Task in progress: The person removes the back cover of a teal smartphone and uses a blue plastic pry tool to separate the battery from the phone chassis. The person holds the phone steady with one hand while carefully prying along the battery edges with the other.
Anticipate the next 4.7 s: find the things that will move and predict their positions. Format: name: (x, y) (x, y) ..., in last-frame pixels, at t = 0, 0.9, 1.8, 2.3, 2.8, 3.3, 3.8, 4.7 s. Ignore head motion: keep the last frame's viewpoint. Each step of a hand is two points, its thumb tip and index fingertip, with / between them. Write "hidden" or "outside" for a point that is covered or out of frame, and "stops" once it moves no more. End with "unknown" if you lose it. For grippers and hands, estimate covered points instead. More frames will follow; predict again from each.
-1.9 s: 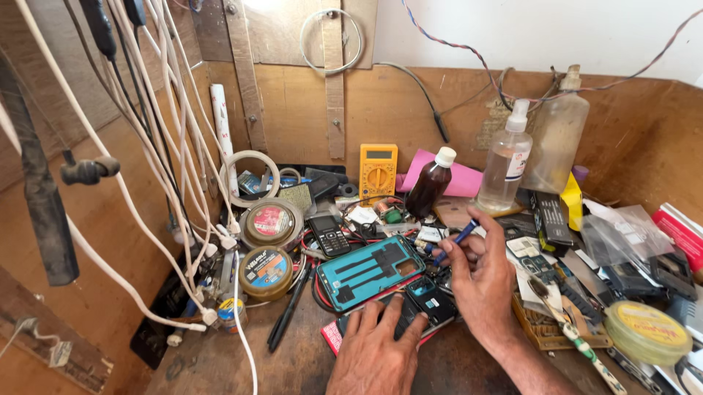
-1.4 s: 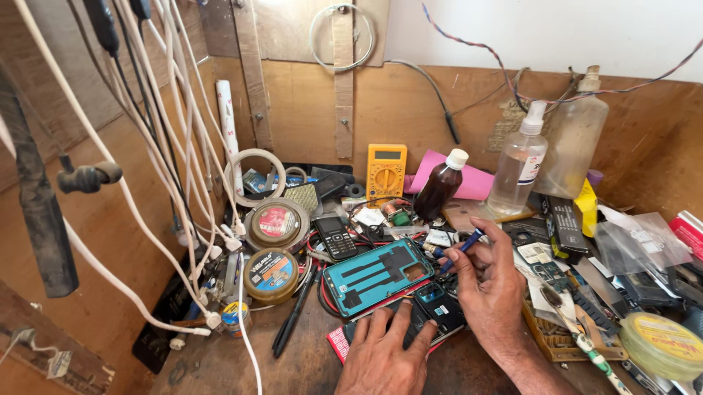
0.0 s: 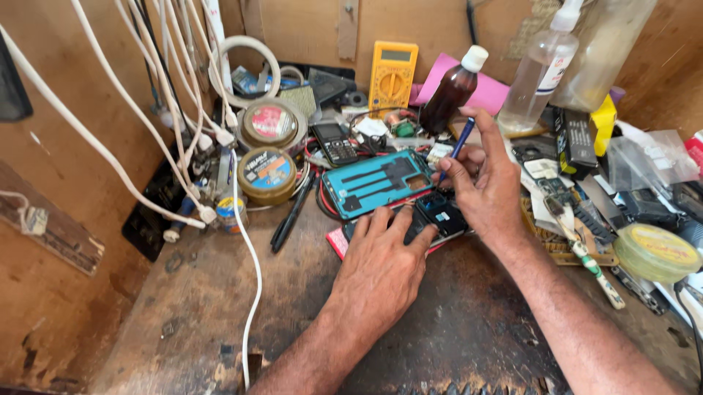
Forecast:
right hand: (445, 161)/(466, 109) (448, 172)/(470, 116) (446, 176)/(474, 121) (445, 167)/(466, 119) (454, 148)/(473, 113) (456, 153)/(465, 114) (455, 147)/(471, 101) (455, 154)/(460, 107)

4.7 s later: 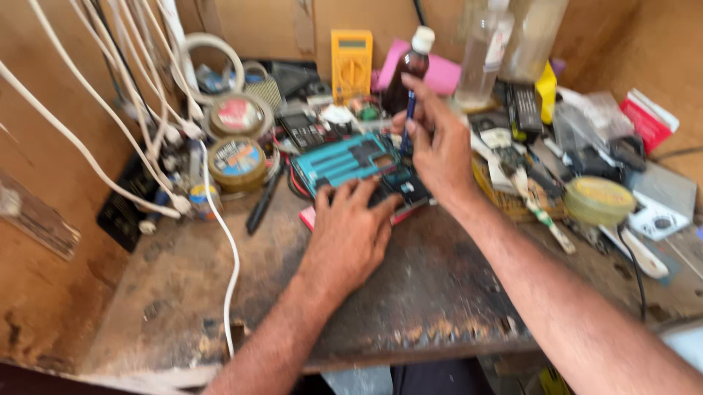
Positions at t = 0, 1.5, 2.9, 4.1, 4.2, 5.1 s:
blue precision screwdriver: (409, 116) (415, 114) (456, 165) stops
right hand: (408, 129)/(406, 85) (413, 134)/(419, 90) (470, 180)/(469, 158) (411, 212)/(424, 178) stops

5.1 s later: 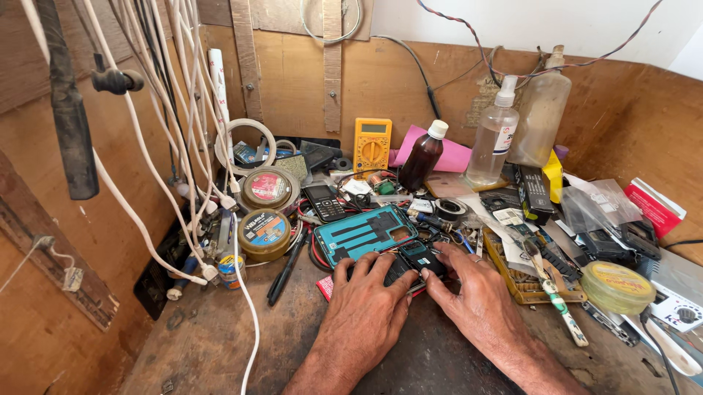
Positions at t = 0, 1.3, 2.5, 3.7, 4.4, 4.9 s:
blue precision screwdriver: (465, 242) (465, 242) (494, 187) (455, 210) (442, 210) (449, 205)
right hand: (428, 277)/(441, 247) (487, 251)/(495, 246) (487, 209)/(490, 206) (443, 216)/(458, 184) (425, 222)/(441, 181) (432, 215)/(444, 178)

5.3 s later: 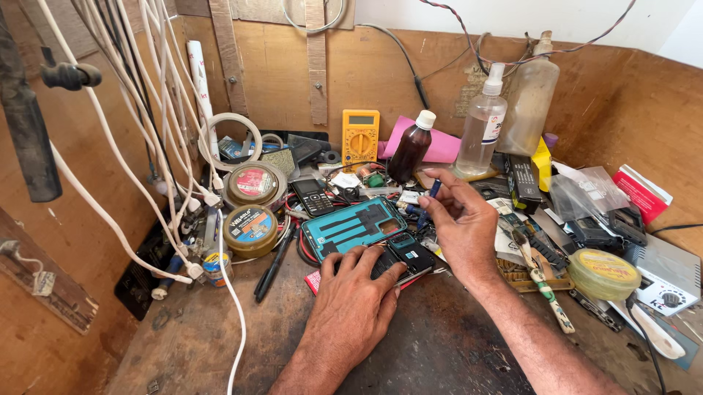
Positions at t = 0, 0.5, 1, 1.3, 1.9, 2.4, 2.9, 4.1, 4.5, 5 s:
blue precision screwdriver: (431, 197) (430, 195) (432, 196) (436, 195) (437, 192) (435, 200) (494, 214) (484, 224) stops
left hand: (395, 293)/(399, 265) (395, 294)/(399, 263) (396, 294)/(399, 264) (396, 294)/(399, 265) (395, 294)/(398, 265) (396, 296)/(399, 266) (399, 296)/(397, 262) (412, 274)/(412, 247) (396, 278)/(400, 272) (398, 280)/(404, 273)
right hand: (421, 203)/(426, 171) (426, 199)/(430, 164) (424, 199)/(430, 167) (427, 198)/(436, 167) (428, 202)/(441, 165) (429, 210)/(439, 167) (490, 218)/(519, 184) (479, 225)/(503, 194) stops

